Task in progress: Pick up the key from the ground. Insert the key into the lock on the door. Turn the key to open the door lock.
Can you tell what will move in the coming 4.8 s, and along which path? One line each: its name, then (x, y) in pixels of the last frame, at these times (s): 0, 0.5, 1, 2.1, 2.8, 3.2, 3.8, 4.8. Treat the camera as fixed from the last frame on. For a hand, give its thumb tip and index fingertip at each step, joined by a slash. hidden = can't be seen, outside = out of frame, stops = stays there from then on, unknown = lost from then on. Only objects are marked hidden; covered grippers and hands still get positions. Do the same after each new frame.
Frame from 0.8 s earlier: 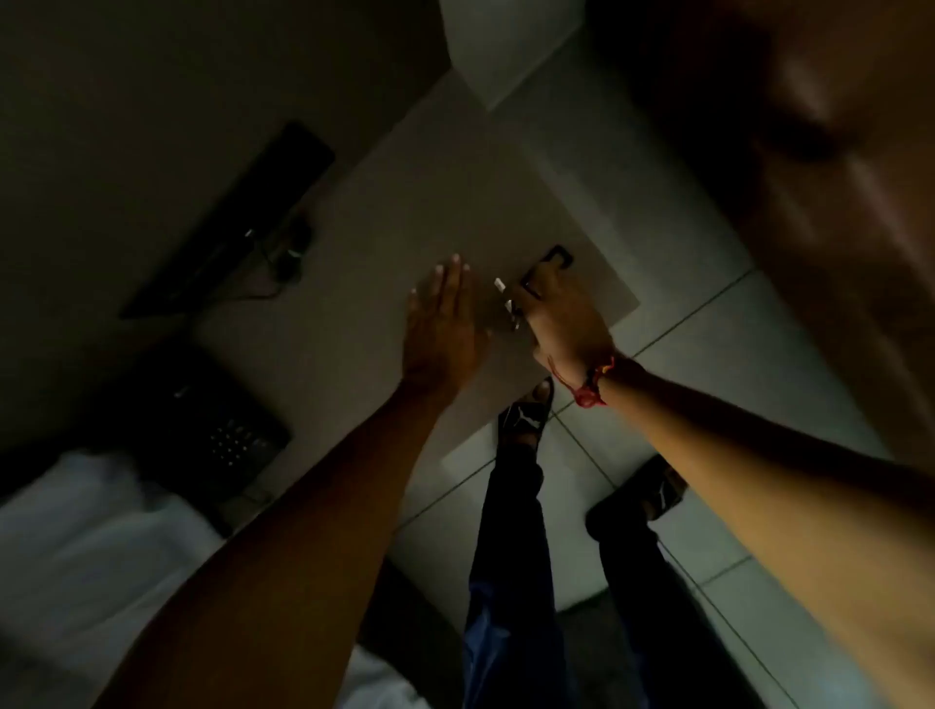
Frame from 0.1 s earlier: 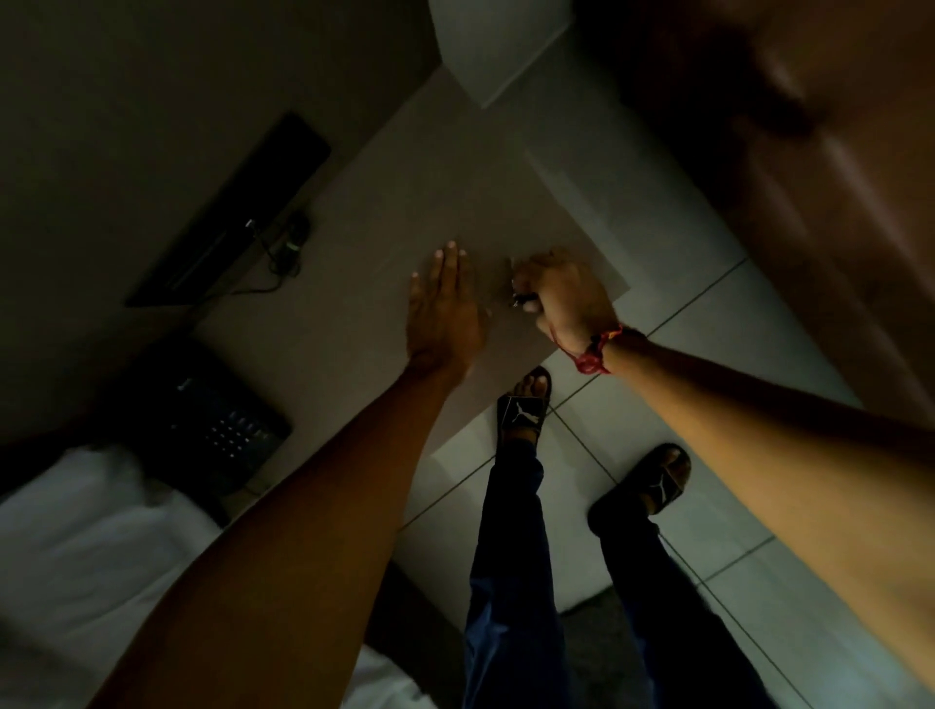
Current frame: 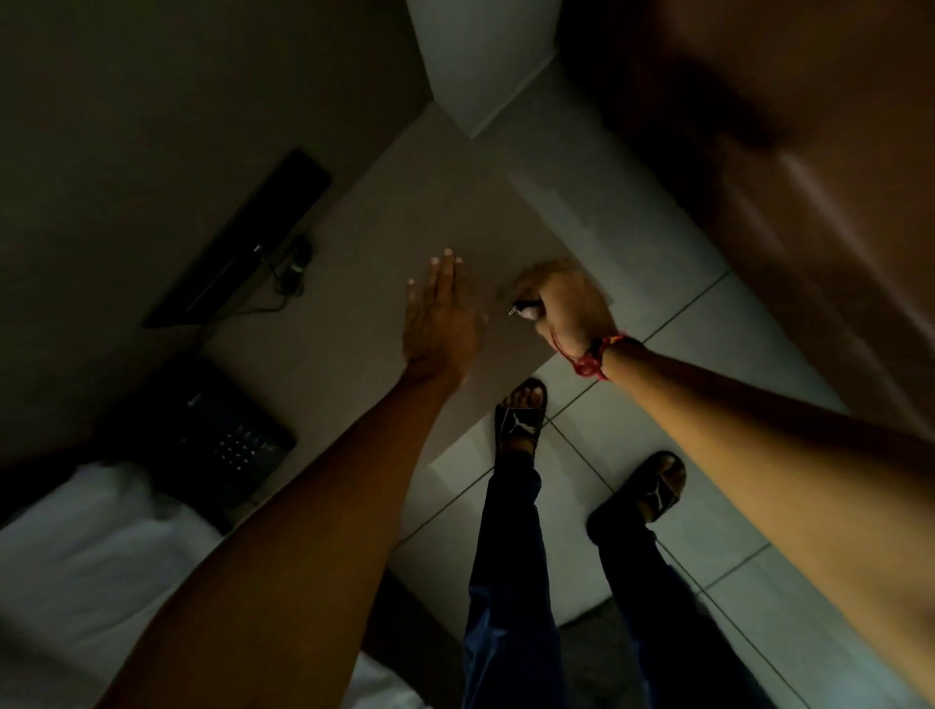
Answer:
key with black rectangular key tag: (524, 307) outside hidden hidden hidden hidden hidden hidden
left hand: (479, 317)/(453, 259) (590, 7)/outside unknown
right hand: (536, 308)/(521, 303) outside unknown

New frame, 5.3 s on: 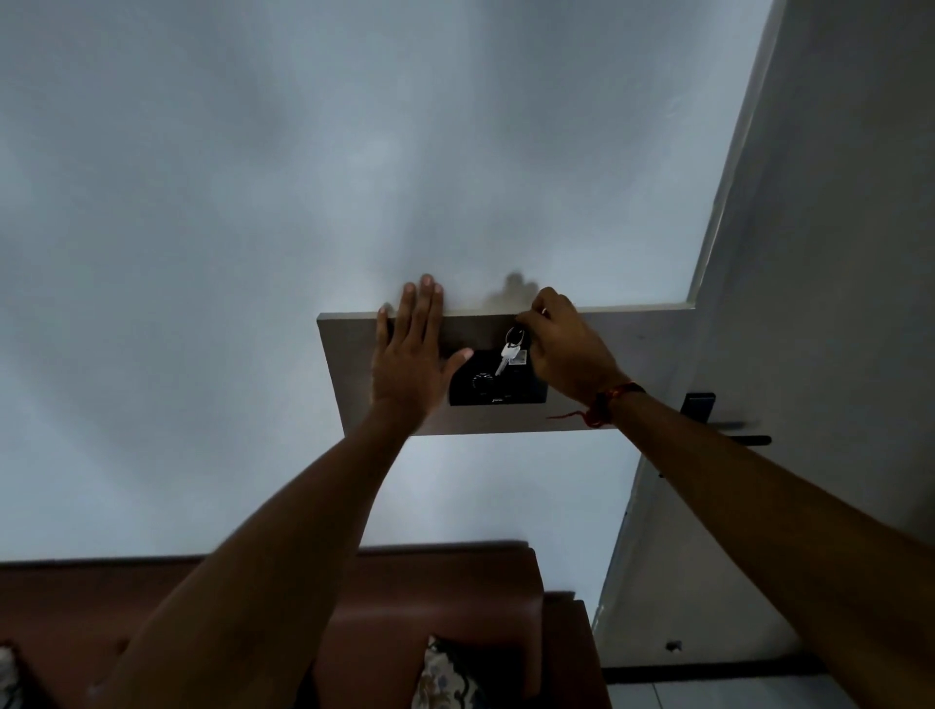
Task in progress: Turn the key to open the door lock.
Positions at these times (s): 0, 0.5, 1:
right hand: (543, 344)/(528, 327) (525, 340)/(509, 342) (545, 338)/(525, 336)

